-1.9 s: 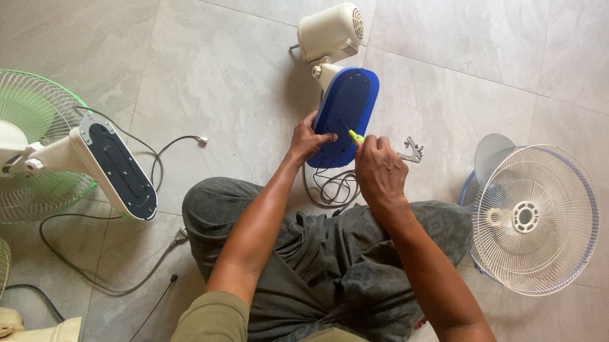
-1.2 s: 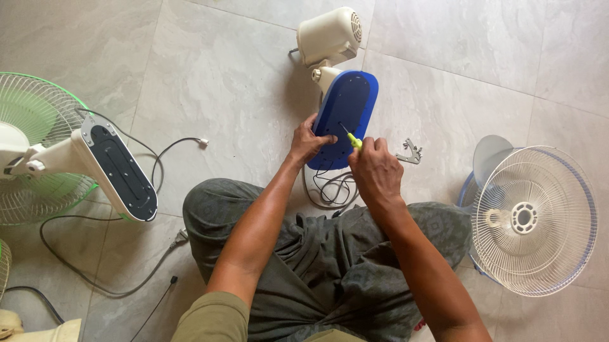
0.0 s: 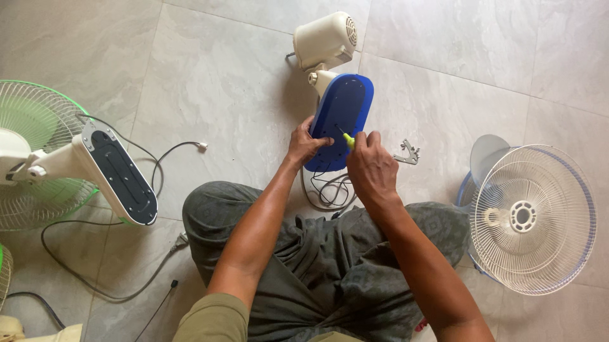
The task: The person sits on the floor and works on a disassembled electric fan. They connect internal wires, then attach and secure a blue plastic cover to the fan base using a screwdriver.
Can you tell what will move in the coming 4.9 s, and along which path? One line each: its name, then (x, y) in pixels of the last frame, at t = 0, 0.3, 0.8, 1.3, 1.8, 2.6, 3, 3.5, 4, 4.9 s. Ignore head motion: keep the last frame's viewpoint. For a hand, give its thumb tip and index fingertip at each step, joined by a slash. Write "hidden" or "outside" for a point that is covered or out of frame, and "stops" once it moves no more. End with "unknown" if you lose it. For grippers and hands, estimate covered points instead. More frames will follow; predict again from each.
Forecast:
cream fan body with blue base: (337, 108) (337, 108) (339, 108) (339, 110) (340, 111) (345, 115) (344, 115) (341, 116) (343, 119) (324, 94)
yellow-green screwdriver: (350, 142) (353, 141) (351, 141) (351, 143) (349, 143) (353, 150) (354, 150) (353, 151) (351, 150) (414, 143)
left hand: (333, 142)/(327, 121) (333, 142)/(327, 122) (333, 142)/(327, 122) (334, 143)/(328, 122) (333, 144)/(328, 127) (331, 148)/(328, 131) (332, 148)/(328, 129) (330, 148)/(327, 132) (329, 149)/(326, 132) (324, 132)/(317, 111)
right hand: (352, 144)/(361, 146) (358, 147)/(364, 143) (354, 147)/(362, 143) (354, 145)/(361, 144) (353, 145)/(359, 148) (354, 159)/(360, 150) (354, 157)/(362, 149) (351, 155)/(357, 152) (352, 151)/(349, 150) (407, 148)/(408, 147)

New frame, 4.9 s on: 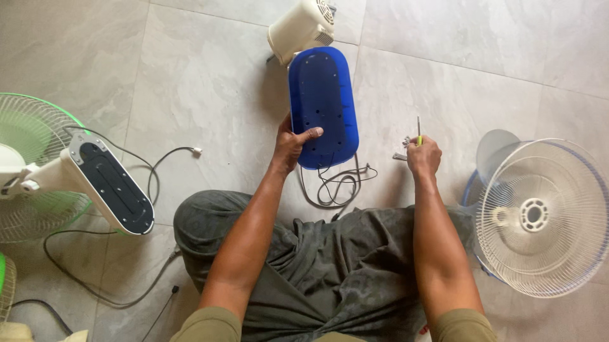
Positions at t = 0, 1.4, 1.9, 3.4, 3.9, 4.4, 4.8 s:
cream fan body with blue base: (320, 93) (315, 85) (316, 86) (324, 94) (327, 97) stops
yellow-green screwdriver: (420, 139) (353, 138) (368, 156) (362, 157) stops
left hand: (321, 133)/(313, 110) (316, 125)/(308, 103) (317, 126)/(309, 102) (325, 132)/(318, 116) (326, 134)/(318, 116) (328, 135)/(320, 120) (329, 135)/(320, 121)
right hand: (412, 143)/(413, 142) (337, 139)/(341, 132) (364, 166)/(366, 153) (368, 165)/(377, 162) (364, 167)/(377, 171) stops

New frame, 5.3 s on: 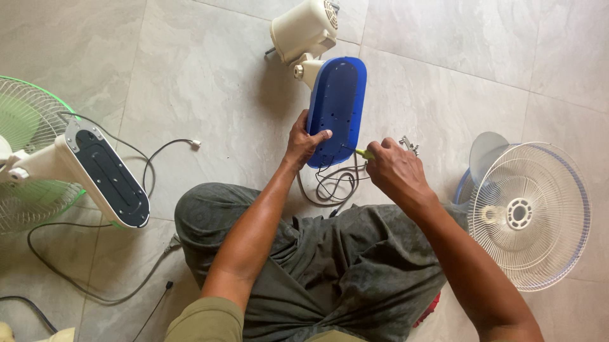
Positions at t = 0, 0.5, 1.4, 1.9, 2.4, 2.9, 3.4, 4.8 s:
yellow-green screwdriver: (365, 154) (365, 159) (359, 161) (353, 162) (354, 160) (357, 161) (359, 156) (355, 154)
right hand: (372, 156)/(374, 155) (366, 163)/(373, 155) (355, 166)/(353, 154) (359, 170)/(358, 163) (355, 168)/(358, 162) (358, 168)/(361, 159) (356, 162)/(362, 155) (350, 157)/(352, 150)

